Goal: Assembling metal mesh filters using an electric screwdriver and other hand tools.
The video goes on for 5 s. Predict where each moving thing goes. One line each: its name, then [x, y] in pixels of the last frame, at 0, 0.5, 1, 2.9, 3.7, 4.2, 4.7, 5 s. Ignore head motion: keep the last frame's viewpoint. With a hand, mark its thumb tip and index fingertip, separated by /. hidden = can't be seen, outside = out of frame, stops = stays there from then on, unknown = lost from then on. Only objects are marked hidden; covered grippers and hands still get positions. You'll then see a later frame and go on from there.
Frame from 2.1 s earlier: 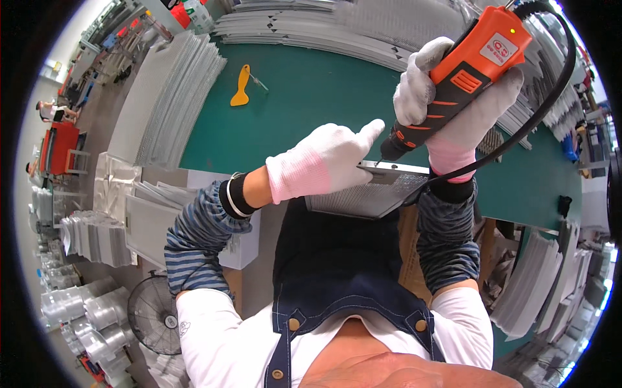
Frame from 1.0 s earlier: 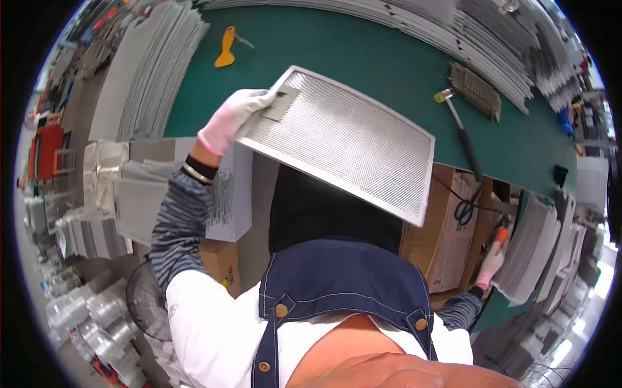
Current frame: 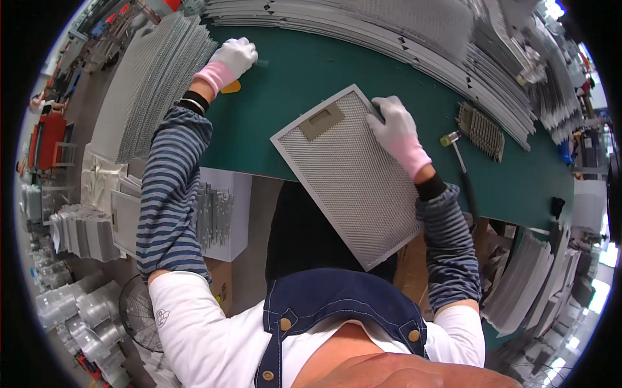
framed metal mesh filter: [350, 175] [330, 171] [331, 175] [331, 160] [330, 163] [329, 153] [336, 158] [375, 132]
small green-handled screwdriver: [259, 63] [285, 77] [352, 69] [313, 134] [409, 131] [404, 126] [325, 62] [325, 62]
left hand: [249, 59]/[250, 56] [293, 77]/[274, 74] [337, 88]/[339, 76] [296, 152]/[306, 134] [386, 140]/[400, 133] [392, 136]/[402, 128] [308, 195]/[333, 142] [288, 136]/[304, 120]
right hand: [372, 117]/[377, 105] [374, 114]/[381, 108] [376, 107]/[383, 101] [422, 138]/[417, 125] [413, 145]/[414, 126] [414, 143]/[418, 124] [417, 139]/[416, 125] [440, 130]/[433, 121]

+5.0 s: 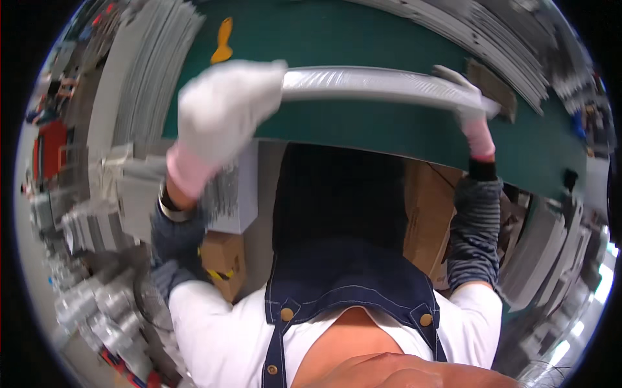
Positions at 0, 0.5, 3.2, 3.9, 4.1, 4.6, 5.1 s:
framed metal mesh filter: [374, 85] [272, 19] hidden hidden hidden hidden hidden
notched metal mesh sheets: hidden hidden [355, 110] [351, 112] [356, 109] [349, 108] [338, 102]
single metal mesh sheet: hidden hidden hidden hidden hidden [538, 258] [503, 136]
left hand: [273, 92]/[287, 73] [144, 76]/[139, 61] [294, 20]/[318, 10] [292, 10]/[324, 4] [341, 33]/[341, 8] [294, 15]/[314, 9] [287, 12]/[320, 11]
right hand: [446, 83]/[437, 74] [396, 95]/[392, 79] [465, 123]/[466, 90] [405, 100]/[402, 81] [409, 105]/[405, 88] [532, 261]/[552, 258] [550, 216]/[563, 202]

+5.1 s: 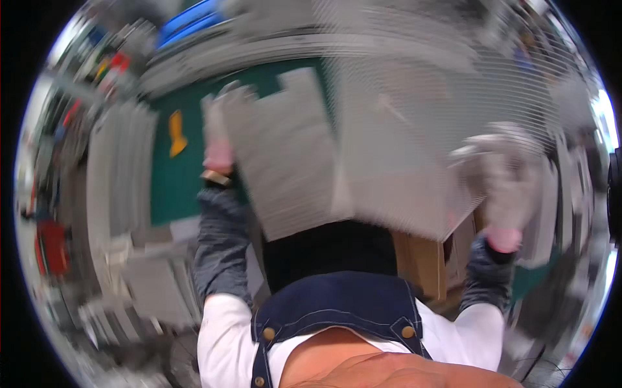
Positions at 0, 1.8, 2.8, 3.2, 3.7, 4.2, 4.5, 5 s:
notched metal mesh sheets: [287, 157] [240, 179] [291, 198] [292, 207] [306, 208] [314, 215] [319, 205] [312, 204]
grey-brown filter latch: hidden hidden hidden hidden hidden hidden [449, 92] [457, 80]
left hand: [221, 94]/[247, 83] [136, 118]/[150, 81] [217, 138]/[225, 111] [196, 162]/[214, 131] [249, 137]/[267, 122] [285, 164]/[288, 153] [307, 155]/[306, 152] [310, 152]/[311, 120]
right hand: [508, 165]/[515, 144] [303, 196]/[295, 192] [359, 253]/[362, 252] [356, 201]/[352, 194] [356, 196]/[347, 180] [319, 158]/[317, 152] [445, 99]/[446, 80] [453, 88]/[457, 84]

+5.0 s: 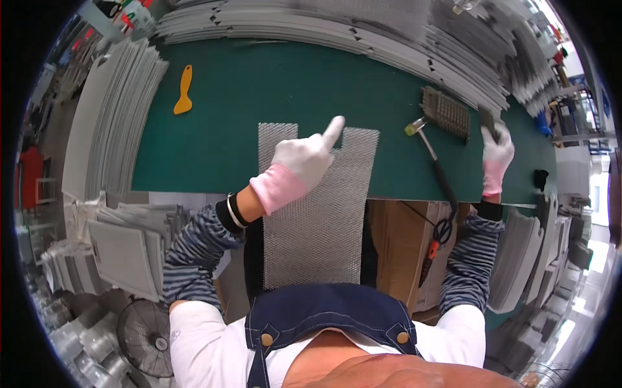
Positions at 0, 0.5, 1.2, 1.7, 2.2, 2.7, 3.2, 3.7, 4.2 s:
notched metal mesh sheets: [314, 211] [308, 212] [311, 213] [311, 213] [305, 203] [298, 207] [322, 215] [314, 224] [311, 232]
grey-brown filter latch: [488, 122] [319, 113] [323, 133] [324, 148] [310, 137] [324, 146] [355, 160] [346, 163] [329, 175]
aluminium frame strip: hidden hidden hidden hidden hidden hidden [423, 60] [218, 140] [243, 152]
left hand: [325, 154]/[336, 120] [318, 161]/[342, 134] [295, 147]/[291, 142] [300, 136]/[306, 129] [246, 128]/[256, 124] [259, 139]/[267, 117] [291, 155]/[300, 123] [276, 157]/[288, 136] [238, 162]/[253, 134]
right hand: [482, 129]/[486, 126] [329, 117]/[321, 106] [334, 134]/[322, 124] [330, 168]/[330, 144] [317, 117]/[313, 112] [439, 56]/[435, 47] [502, 154]/[496, 129] [355, 148]/[344, 139] [418, 175]/[408, 162]

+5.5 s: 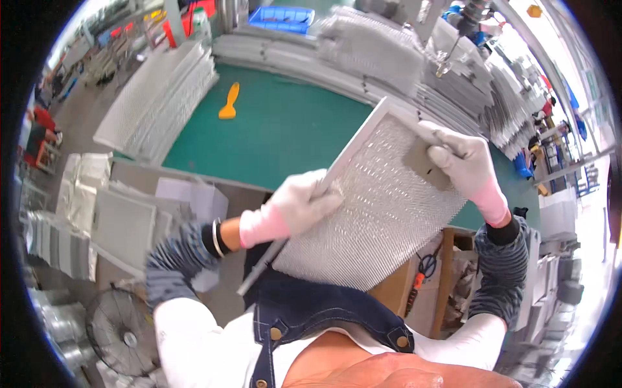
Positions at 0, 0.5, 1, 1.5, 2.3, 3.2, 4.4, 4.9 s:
notched metal mesh sheets: [374, 204] [312, 42] [232, 57] [302, 245] [317, 245] [334, 222] [346, 246] [333, 223]
grey-brown filter latch: [428, 163] outside [126, 35] [225, 238] hidden [407, 200] [411, 259] [396, 212]
aluminium frame strip: [355, 145] [202, 6] [188, 133] [301, 198] [328, 208] [334, 171] [314, 198] [338, 180]
left hand: [338, 198]/[330, 194] [221, 23]/[227, 42] [165, 108]/[193, 86] [246, 194]/[246, 176] [341, 222]/[353, 200] [330, 188]/[325, 177] [267, 218]/[268, 189] [259, 185]/[269, 177]
right hand: [429, 149]/[425, 128] outside [334, 34]/[321, 36] [367, 220]/[356, 220] [387, 230]/[382, 214] [354, 283]/[338, 261] [320, 222]/[316, 213] [360, 249]/[351, 234]

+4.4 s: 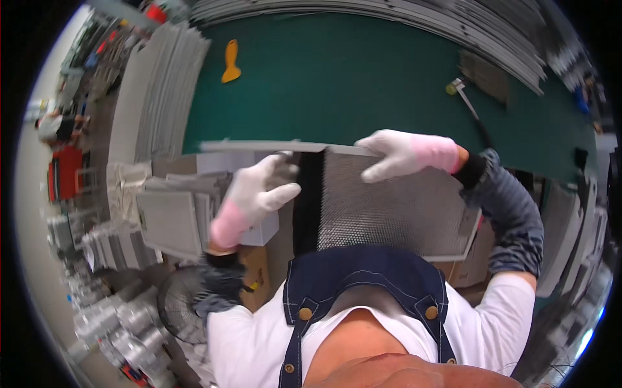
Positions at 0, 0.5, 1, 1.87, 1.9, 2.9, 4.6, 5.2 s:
notched metal mesh sheets: [394, 204] [377, 173] [471, 59] [374, 181] [376, 182] [367, 174] [347, 60] [288, 34]
grey-brown filter latch: [468, 220] [451, 154] hidden hidden hidden hidden [267, 42] [228, 26]
aluminium frame strip: [350, 150] [376, 121] outside [277, 99] [279, 98] [411, 94] [348, 22] [285, 10]
left hand: [295, 191]/[292, 152] [284, 145]/[294, 132] [384, 14]/[365, 6] [288, 103]/[275, 7] [287, 103]/[276, 4] [393, 110]/[389, 99] [264, 35]/[247, 20] [405, 78]/[399, 43]
right hand: [360, 181]/[356, 165] [412, 200]/[399, 185] [439, 100]/[435, 99] [436, 102]/[423, 98] [438, 105]/[425, 100] [428, 131]/[453, 90] [467, 100]/[470, 102] [453, 103]/[461, 89]

